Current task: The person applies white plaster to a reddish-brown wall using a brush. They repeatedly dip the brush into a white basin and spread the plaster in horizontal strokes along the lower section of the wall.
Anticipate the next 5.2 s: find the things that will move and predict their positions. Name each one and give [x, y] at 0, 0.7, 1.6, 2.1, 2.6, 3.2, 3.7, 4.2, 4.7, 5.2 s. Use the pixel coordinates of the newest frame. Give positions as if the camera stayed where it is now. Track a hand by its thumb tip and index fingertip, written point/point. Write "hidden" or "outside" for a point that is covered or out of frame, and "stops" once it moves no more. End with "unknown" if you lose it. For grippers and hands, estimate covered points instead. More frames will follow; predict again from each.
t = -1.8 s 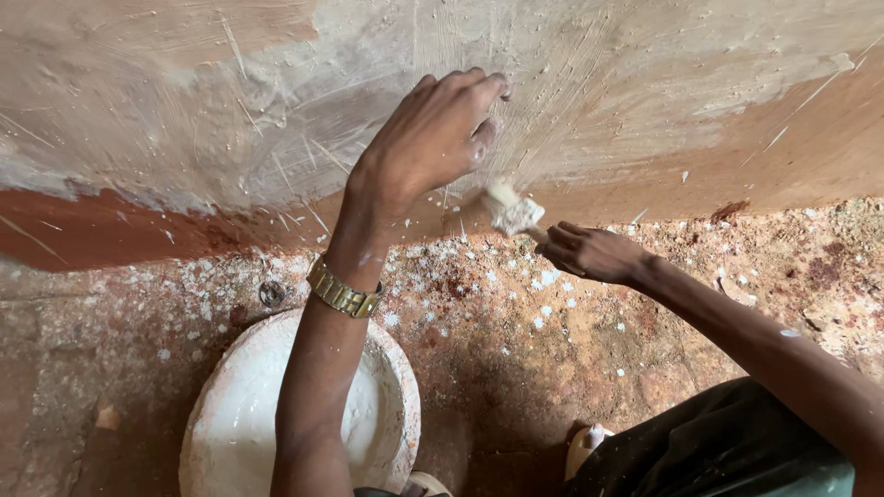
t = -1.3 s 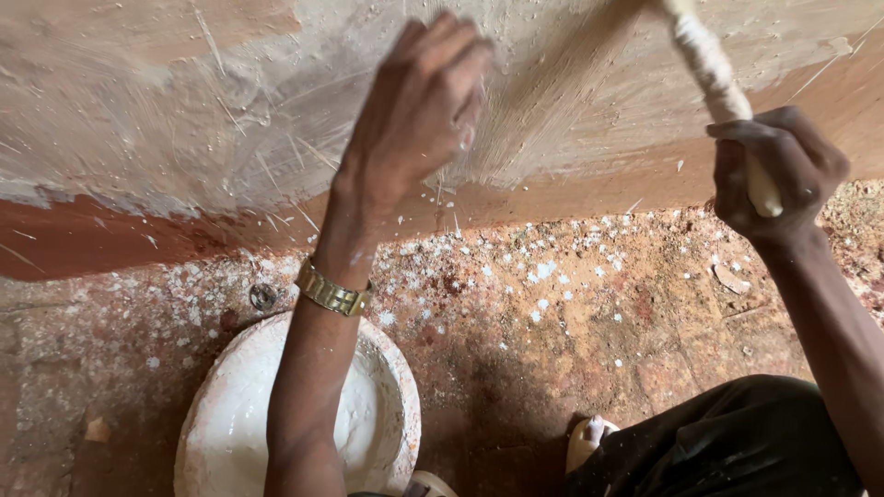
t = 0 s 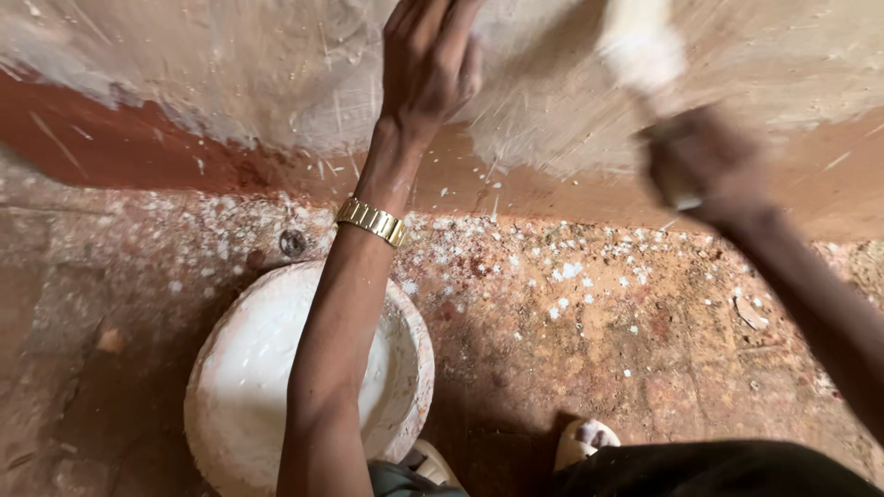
plaster-covered paintbrush: [646, 66] [503, 126] [460, 153] [443, 156] [498, 102] [487, 178] [479, 171] [496, 99] [518, 124] [503, 169]
left hand: [463, 19]/outside [376, 68]/[356, 26] [337, 85]/[315, 32] [321, 79]/[290, 41] [334, 75]/[279, 34] [329, 51]/[265, 14] [366, 68]/[331, 14] [384, 99]/[360, 47] [400, 89]/[393, 44] [393, 92]/[391, 44]
right hand: [653, 153]/[661, 124] [525, 169]/[513, 156] [477, 188]/[461, 171] [480, 206]/[457, 190] [513, 156]/[519, 150] [509, 221]/[501, 206] [496, 219]/[490, 201] [518, 178]/[514, 169] [522, 178]/[521, 164] [511, 220]/[503, 199]

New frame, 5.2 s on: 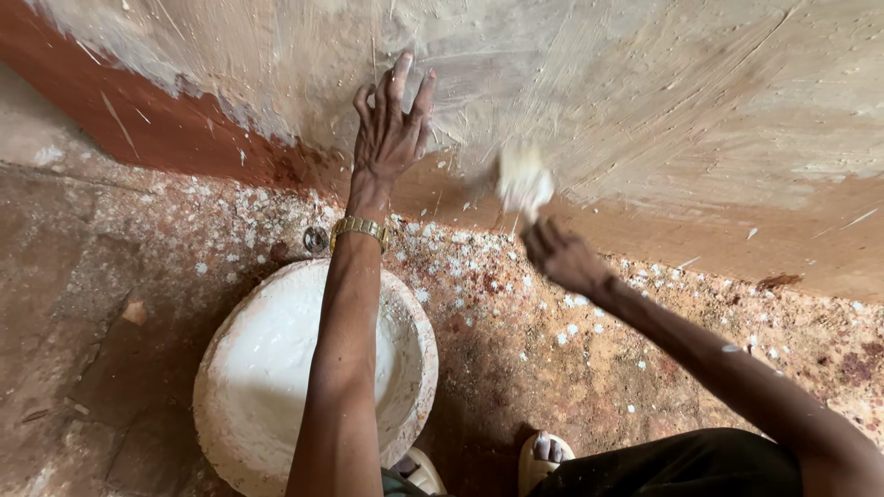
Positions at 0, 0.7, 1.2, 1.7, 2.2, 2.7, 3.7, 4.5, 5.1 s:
plaster-covered paintbrush: [526, 192] [642, 113] [551, 209] [381, 340] [418, 328] [514, 211] [474, 184] [479, 163] [526, 141]
left hand: [428, 109]/[432, 65] [424, 127]/[428, 87] [432, 212]/[457, 181] [284, 401]/[252, 377] [352, 329]/[328, 284] [409, 137]/[413, 100] [379, 176]/[381, 169] [389, 141]/[376, 152] [399, 129]/[389, 133]
right hand: [529, 242]/[523, 221] [655, 169]/[657, 166] [582, 256]/[577, 248] [416, 361]/[398, 349] [468, 312]/[459, 313] [543, 208]/[529, 206] [497, 240]/[475, 220] [497, 224]/[490, 204] [550, 195]/[540, 194]

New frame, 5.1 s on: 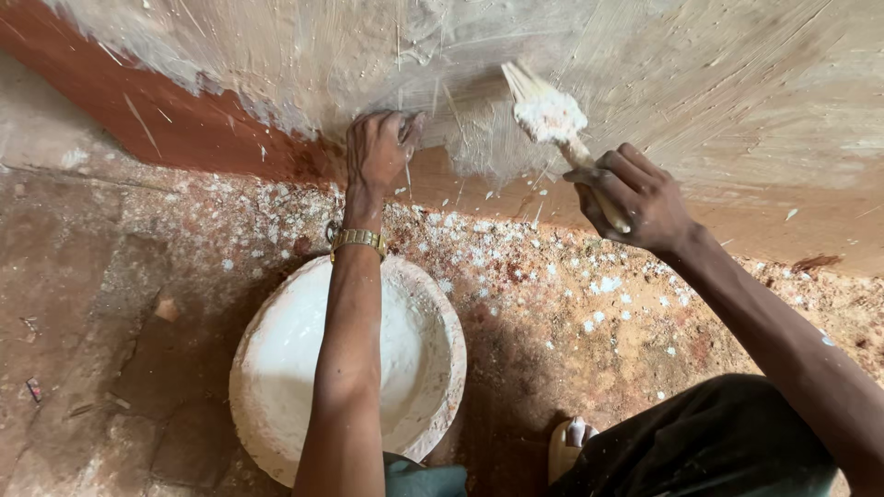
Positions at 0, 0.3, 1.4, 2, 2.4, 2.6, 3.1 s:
plaster-covered paintbrush: [555, 124] [496, 148] [544, 187] [551, 190] [584, 151] [632, 120] [412, 338]
left hand: [421, 117]/[409, 121] [420, 124]/[402, 130] [443, 135]/[426, 153] [466, 161]/[443, 179] [471, 185]/[446, 197] [445, 201]/[432, 204] [338, 317]/[322, 320]
right hand: [580, 179]/[569, 178] [514, 213]/[507, 191] [566, 219]/[554, 207] [561, 241]/[544, 219] [583, 185]/[587, 188] [645, 179]/[648, 168] [442, 339]/[435, 346]

